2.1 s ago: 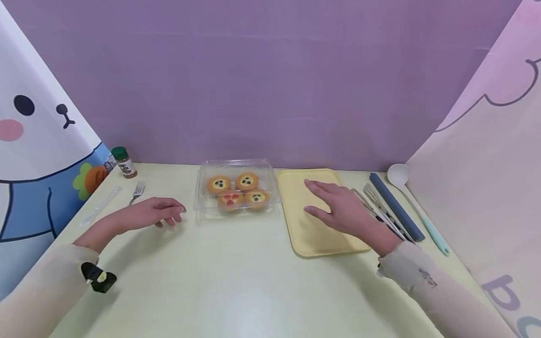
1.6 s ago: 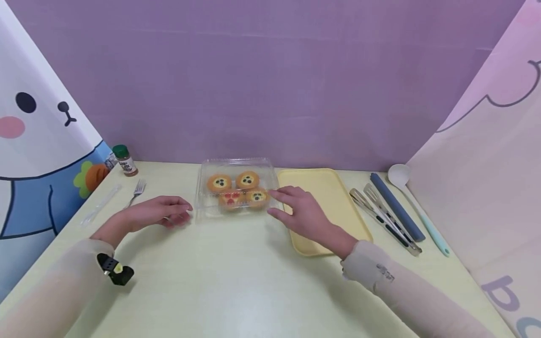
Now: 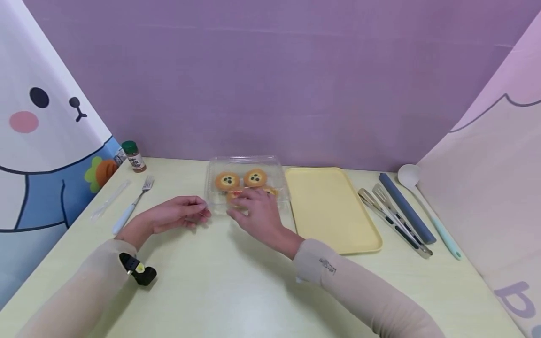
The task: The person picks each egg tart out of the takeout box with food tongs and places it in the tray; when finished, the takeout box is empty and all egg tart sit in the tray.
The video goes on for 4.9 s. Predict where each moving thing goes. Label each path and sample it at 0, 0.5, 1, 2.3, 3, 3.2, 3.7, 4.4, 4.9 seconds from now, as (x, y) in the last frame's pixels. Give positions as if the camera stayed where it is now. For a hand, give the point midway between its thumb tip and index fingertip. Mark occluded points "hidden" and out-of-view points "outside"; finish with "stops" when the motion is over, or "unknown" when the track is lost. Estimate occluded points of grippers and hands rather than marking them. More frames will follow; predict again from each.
clear plastic hinged takeout box: (246, 183) (247, 183) (245, 182) (244, 181) (248, 178) (248, 176) (249, 175) stops
right hand: (226, 208) (211, 208) (206, 209) (207, 207) (209, 191) (210, 185) (212, 174) (212, 166) (214, 157)

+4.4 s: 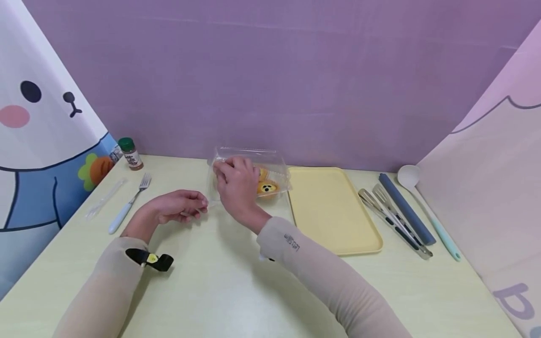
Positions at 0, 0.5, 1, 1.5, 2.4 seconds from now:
right hand: (212, 166) (214, 156) (210, 144) (209, 137) (212, 117)

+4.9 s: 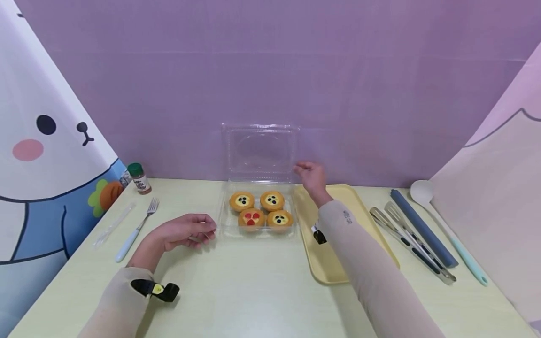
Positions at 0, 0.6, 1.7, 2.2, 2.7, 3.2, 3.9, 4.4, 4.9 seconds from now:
metal food tongs: (411, 238) (411, 238) (411, 238) (411, 238) (406, 233) (406, 232) (408, 220) (391, 210) (360, 208)
right hand: (292, 167) (296, 164) (388, 225) (410, 236) (409, 249) (411, 247) (414, 228) (396, 214) (365, 213)

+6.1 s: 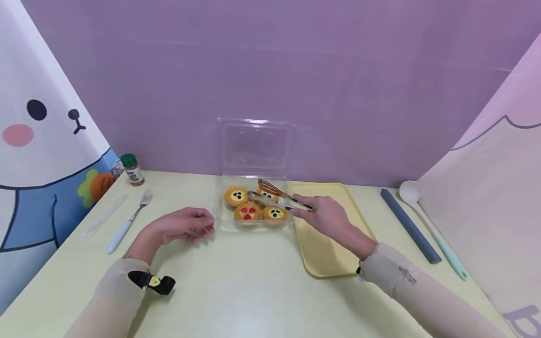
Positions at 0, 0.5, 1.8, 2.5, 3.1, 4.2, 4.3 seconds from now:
metal food tongs: (282, 198) (267, 195) (260, 194) (256, 195) stops
right hand: (290, 204) (274, 198) (266, 196) (263, 202) stops

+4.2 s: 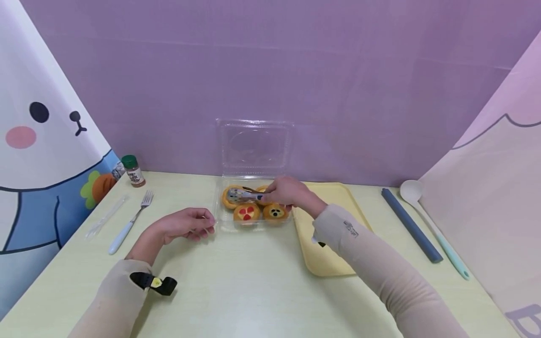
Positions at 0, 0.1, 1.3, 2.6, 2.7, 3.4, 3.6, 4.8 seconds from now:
metal food tongs: (254, 195) (255, 194) (253, 197) (252, 196) (252, 196) (262, 189) (269, 187) (321, 192)
egg tart with dark berries: (234, 196) (234, 196) (233, 196) (234, 197) (234, 197) (241, 186) (246, 182) (298, 182)
right hand: (260, 201) (262, 199) (259, 202) (263, 206) (261, 203) (272, 195) (280, 193) (329, 203)

